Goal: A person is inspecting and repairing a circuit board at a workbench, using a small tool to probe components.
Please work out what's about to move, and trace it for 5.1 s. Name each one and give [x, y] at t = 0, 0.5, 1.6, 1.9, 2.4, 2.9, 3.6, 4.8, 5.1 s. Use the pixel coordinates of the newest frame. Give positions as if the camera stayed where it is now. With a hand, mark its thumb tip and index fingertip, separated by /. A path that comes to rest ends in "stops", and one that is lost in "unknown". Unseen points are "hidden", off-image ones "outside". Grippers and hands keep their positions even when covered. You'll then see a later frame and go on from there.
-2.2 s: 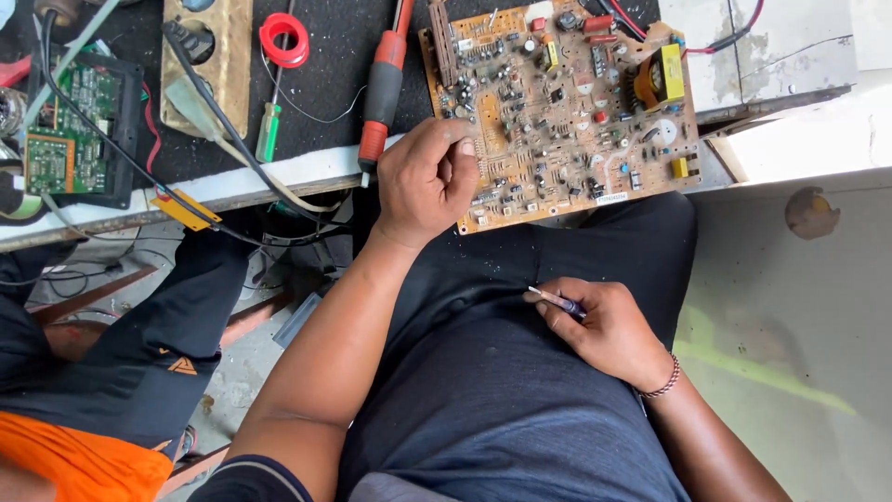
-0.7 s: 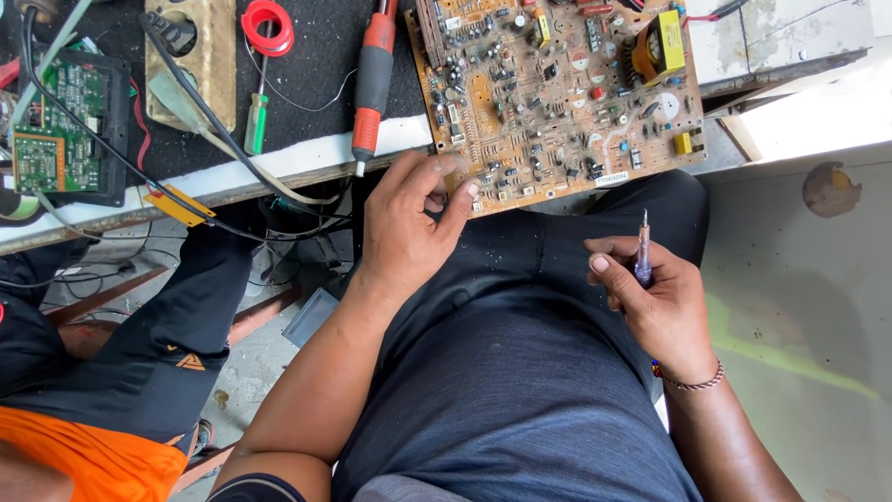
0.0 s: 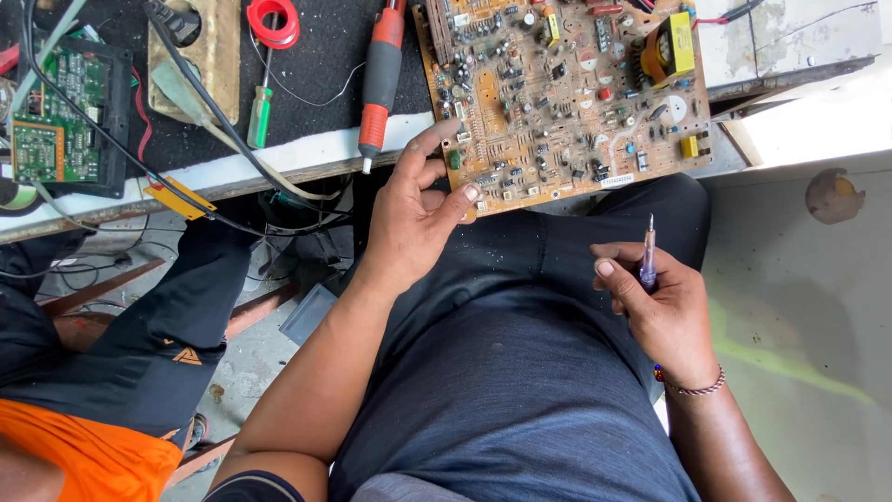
large brown circuit board with yellow transformer: [564, 98] [561, 98] [560, 91] [561, 102] [556, 128] [548, 135] [534, 112] stops
purple tester screwdriver: [649, 255] [651, 255] [751, 165] [754, 161] [745, 187] [757, 189] [709, 103] [691, 108] [694, 111]
left hand: [470, 188]/[453, 124] [476, 189]/[406, 103] [482, 194]/[426, 115] [486, 204]/[438, 120] [480, 231]/[426, 152] [476, 232]/[431, 170] [455, 216]/[420, 165] [559, 93]/[545, 22] [553, 117]/[545, 26]
right hand: [599, 262]/[599, 249] [604, 263]/[606, 249] [711, 150]/[705, 145] [716, 153]/[717, 147] [697, 199]/[699, 181] [691, 200]/[711, 174] [637, 109]/[689, 57] [627, 113]/[669, 73] [625, 111]/[668, 67]

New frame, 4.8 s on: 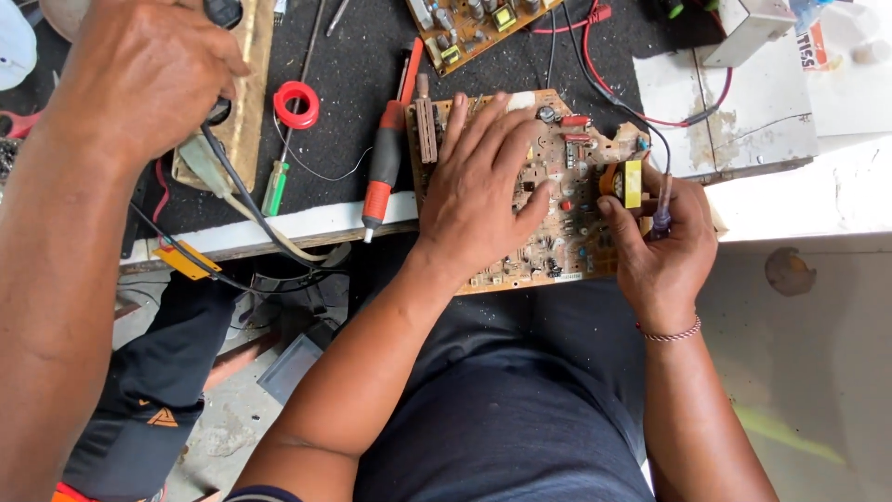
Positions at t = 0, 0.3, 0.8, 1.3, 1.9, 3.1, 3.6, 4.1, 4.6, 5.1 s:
large brown circuit board with yellow transformer: [527, 190] [528, 190] [526, 190] [527, 189] [525, 195] [522, 194] [488, 180] [553, 191] [575, 200] [580, 200]
purple tester screwdriver: [663, 199] [666, 202] [667, 201] [664, 199] [667, 197] [677, 194] [680, 218] [651, 214] stops
left hand: [550, 182]/[539, 126] [545, 200]/[539, 128] [537, 186]/[532, 180] [527, 194]/[533, 170] [452, 277]/[440, 285] [472, 298]/[463, 262] [425, 333]/[435, 295] [505, 384]/[487, 291] [542, 408]/[518, 306] [550, 412]/[523, 306]
right hand: [609, 199]/[643, 169] [607, 198]/[642, 164] [608, 199]/[639, 168] [607, 197]/[651, 163] [613, 191]/[647, 159] [620, 190]/[656, 158] [602, 219]/[636, 179] [572, 231]/[599, 191] stops

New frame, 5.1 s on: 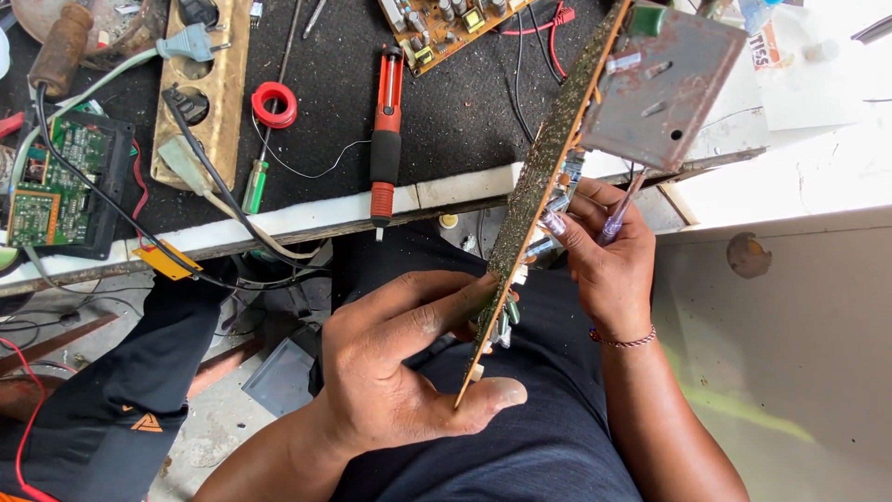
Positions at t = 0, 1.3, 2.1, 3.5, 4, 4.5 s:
large brown circuit board with yellow transformer: [549, 188] [548, 189] [549, 191] [551, 192] [548, 192] [485, 182]
left hand: [523, 378]/[496, 282] [520, 381]/[496, 284] [520, 383]/[494, 287] [525, 385]/[494, 289] [521, 385]/[493, 286] [459, 345]/[431, 299]

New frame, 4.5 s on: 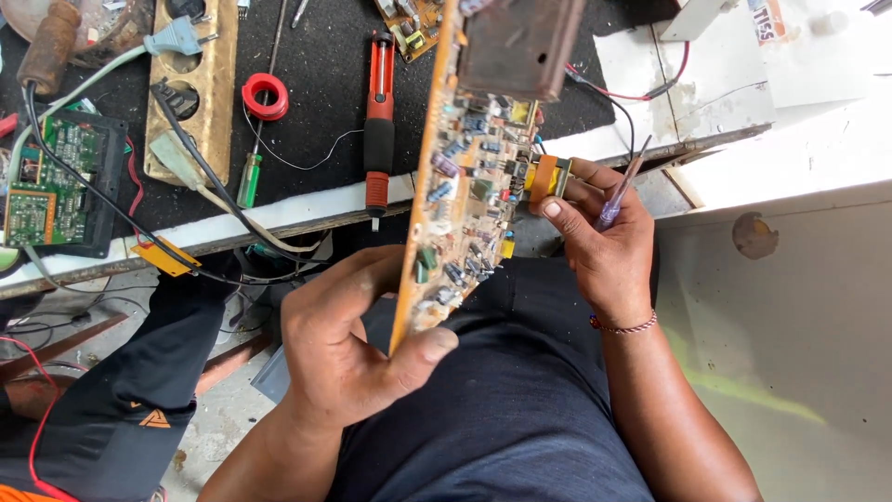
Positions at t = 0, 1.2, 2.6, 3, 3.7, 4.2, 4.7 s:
large brown circuit board with yellow transformer: [477, 167] [497, 137] [517, 144] stops
purple tester screwdriver: [620, 190] [692, 191] [727, 198] [723, 200] [717, 199] stops
left hand: [450, 332]/[423, 287] [382, 243]/[393, 230] [388, 230]/[407, 223] [388, 228]/[411, 212] [388, 227]/[408, 210] [388, 226]/[408, 210] [387, 229]/[408, 217]
right hand: [549, 208]/[572, 166] [637, 189]/[632, 164] [653, 202]/[648, 160] stops

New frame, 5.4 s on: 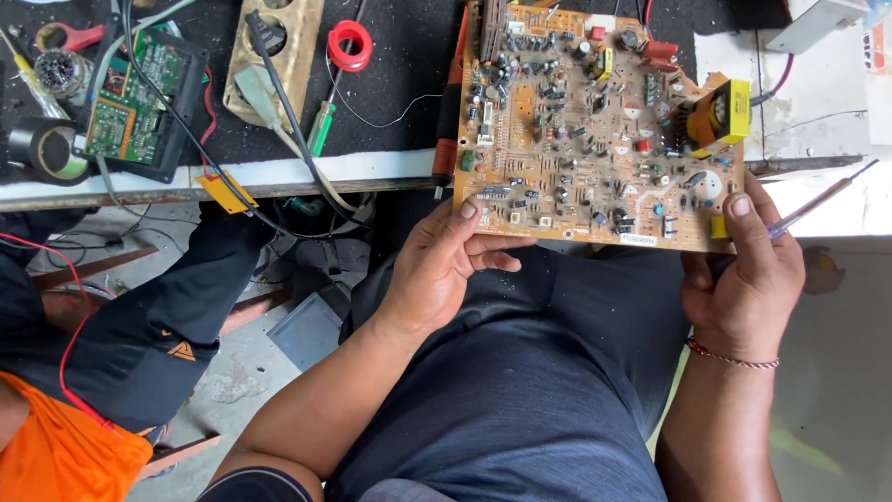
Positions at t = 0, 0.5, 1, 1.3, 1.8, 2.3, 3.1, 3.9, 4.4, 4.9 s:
large brown circuit board with yellow transformer: [599, 128] [607, 130] [623, 139] [618, 145] [613, 161] [613, 177] [625, 178] [634, 171] [638, 166] [631, 170]
purple tester screwdriver: [801, 212] [813, 210] [824, 218] [818, 221] [824, 226] [836, 234] [843, 240] [851, 241] stops
left hand: [473, 210]/[489, 211] [478, 215]/[486, 229] [480, 213]/[508, 195] [481, 211]/[498, 191] [479, 211]/[490, 225] [477, 207]/[484, 230] [472, 215]/[492, 229] [475, 212]/[500, 223] [478, 215]/[511, 214] [476, 216]/[503, 224]
right hand: [737, 200]/[731, 165] [742, 200]/[740, 168] [748, 218]/[759, 167] [743, 223]/[751, 167] [750, 224]/[751, 171] [775, 221]/[758, 179] [785, 229]/[764, 173] [790, 233]/[773, 157] [786, 236]/[797, 147] [779, 242]/[778, 164]

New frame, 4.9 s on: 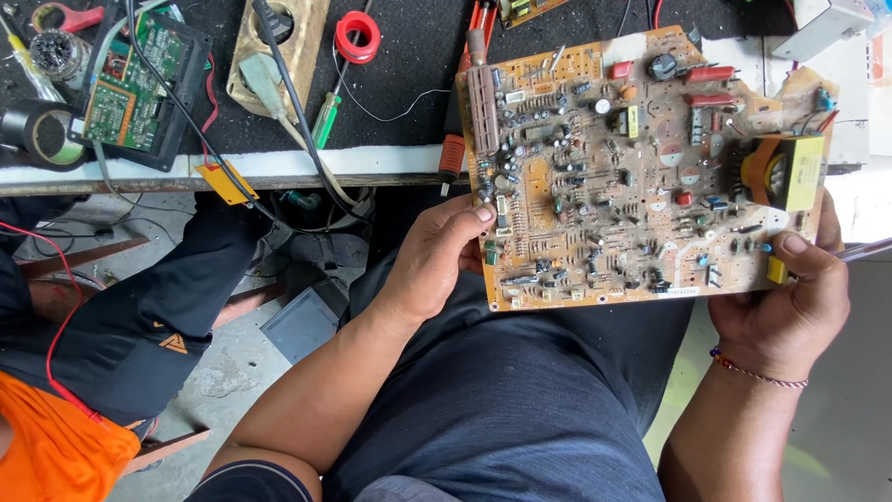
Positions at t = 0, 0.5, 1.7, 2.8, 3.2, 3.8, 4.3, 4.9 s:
large brown circuit board with yellow transformer: [641, 170] [647, 172] [636, 147] [610, 152] [610, 151] [611, 150] stops
purple tester screwdriver: [856, 252] [860, 257] [844, 164] [816, 191] [812, 188] [808, 184] [809, 199] [722, 217]
left hand: [484, 213]/[510, 221] [487, 222]/[515, 220] [509, 191]/[515, 170] [514, 192]/[516, 169] [508, 198]/[519, 170] [580, 194]/[573, 172] [553, 205]/[560, 178] [549, 194]/[560, 178]
right hand: [787, 246]/[786, 168] [787, 251]/[787, 170] [770, 172]/[762, 128] [746, 177]/[763, 158] [733, 175]/[762, 160] [731, 176]/[761, 161] [809, 187]/[884, 134] [692, 179]/[673, 165]

